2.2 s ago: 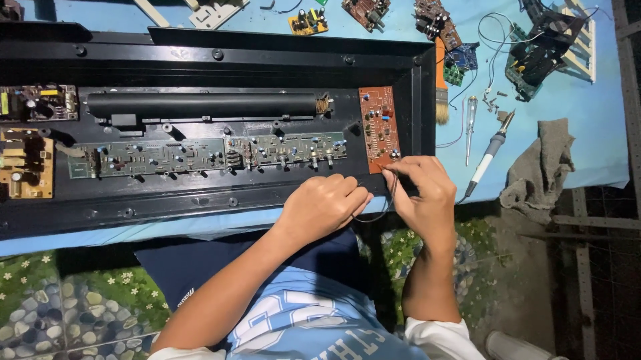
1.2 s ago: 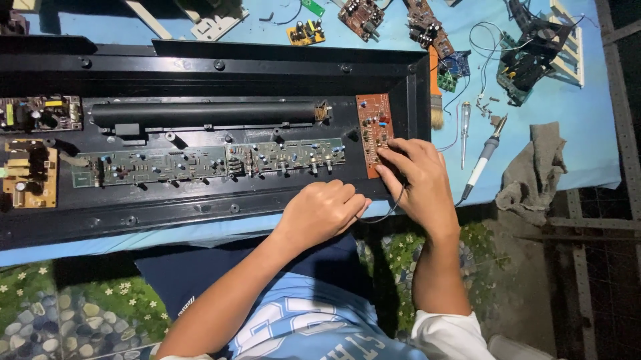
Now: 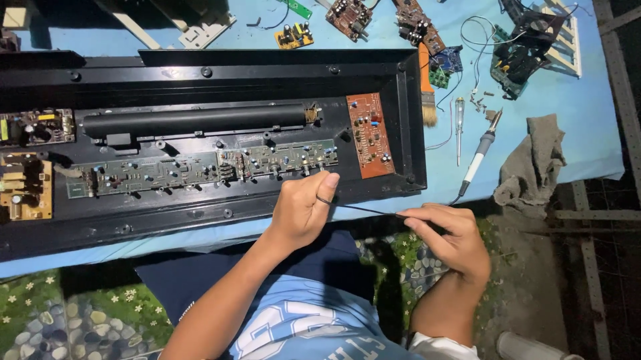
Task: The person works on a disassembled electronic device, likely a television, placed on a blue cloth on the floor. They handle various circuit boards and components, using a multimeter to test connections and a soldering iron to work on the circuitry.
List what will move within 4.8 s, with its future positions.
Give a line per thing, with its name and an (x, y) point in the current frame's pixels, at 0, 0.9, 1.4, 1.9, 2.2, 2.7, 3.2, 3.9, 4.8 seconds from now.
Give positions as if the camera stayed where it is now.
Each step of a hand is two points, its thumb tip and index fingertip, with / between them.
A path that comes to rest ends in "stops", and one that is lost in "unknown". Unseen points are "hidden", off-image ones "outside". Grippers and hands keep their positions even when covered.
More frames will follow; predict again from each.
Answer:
thin black wire: (365, 210) (404, 216) (379, 237) (385, 235) (381, 226) (386, 204) (396, 180) (394, 177) (392, 175)
left hand: (333, 179)/(325, 206) (357, 229)/(339, 233) (376, 248)/(353, 252) (380, 260)/(369, 266) (362, 247)/(351, 263) (376, 218)/(364, 222) (386, 192)/(377, 190) stops
right hand: (409, 220)/(400, 217) (471, 199)/(471, 193) (378, 248)/(378, 238) (397, 192)/(400, 178) (402, 203)/(396, 186) (386, 159)/(379, 155) (383, 147)/(380, 144) (381, 144)/(379, 143) (376, 140)/(376, 139)

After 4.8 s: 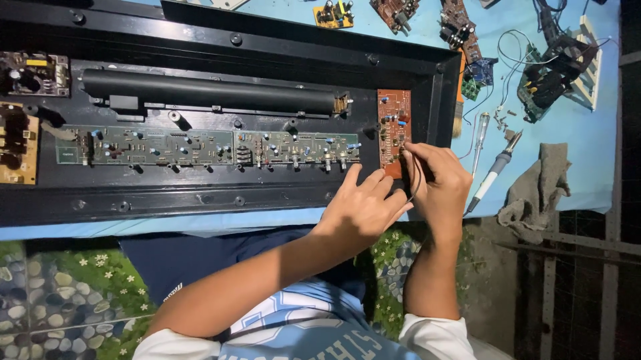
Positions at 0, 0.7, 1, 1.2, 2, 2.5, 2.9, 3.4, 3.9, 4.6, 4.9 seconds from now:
thin black wire: (417, 188) (397, 233) (391, 233) (394, 239) (385, 252) (378, 225) (389, 230) (404, 230) (425, 197) (417, 196) (418, 196)
left hand: (407, 201)/(396, 198) (359, 250)/(361, 239) (345, 252)/(351, 240) (348, 258)/(350, 248) (369, 276)/(360, 264) (355, 267)/(355, 246) (379, 250)/(374, 245) (395, 252)/(372, 252) (417, 213)/(397, 209) (412, 210)/(392, 207) (410, 210)/(392, 206)
right hand: (406, 149)/(406, 148) (433, 234)/(438, 226) (432, 233)/(429, 226) (446, 236)/(431, 230) (447, 204)/(431, 237) (461, 189)/(443, 227) (402, 204)/(426, 196) (418, 200)/(428, 197) (423, 167)/(427, 171) (418, 163)/(419, 167) (418, 163)/(419, 170)

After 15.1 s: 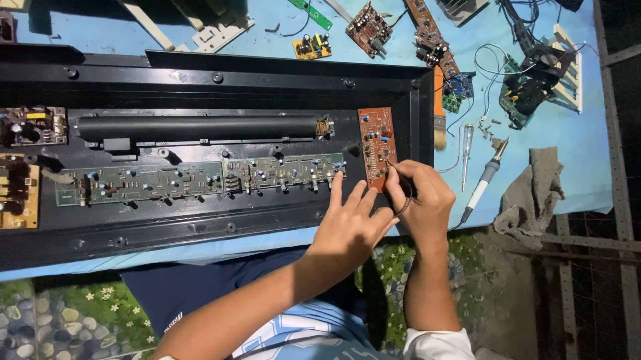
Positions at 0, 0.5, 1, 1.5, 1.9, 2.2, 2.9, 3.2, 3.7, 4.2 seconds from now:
thin black wire: (407, 203) (411, 205) (376, 223) (362, 239) (362, 261) (370, 263) (397, 246) (409, 216) (410, 208) (407, 206)
left hand: (397, 218)/(379, 218) (396, 218)/(380, 217) (354, 246)/(350, 265) (311, 259)/(319, 270) (320, 279)/(309, 277) (330, 278)/(314, 283) (380, 265)/(356, 269) (399, 234)/(380, 231) (399, 223)/(383, 221) (398, 221)/(383, 218)
right hand: (392, 167)/(395, 171) (395, 169)/(397, 171) (419, 196)/(417, 192) (425, 235)/(415, 240) (430, 242)/(419, 259) (438, 230)/(425, 254) (399, 217)/(404, 207) (406, 182)/(408, 176) (405, 178)/(404, 175) (403, 176)/(402, 172)

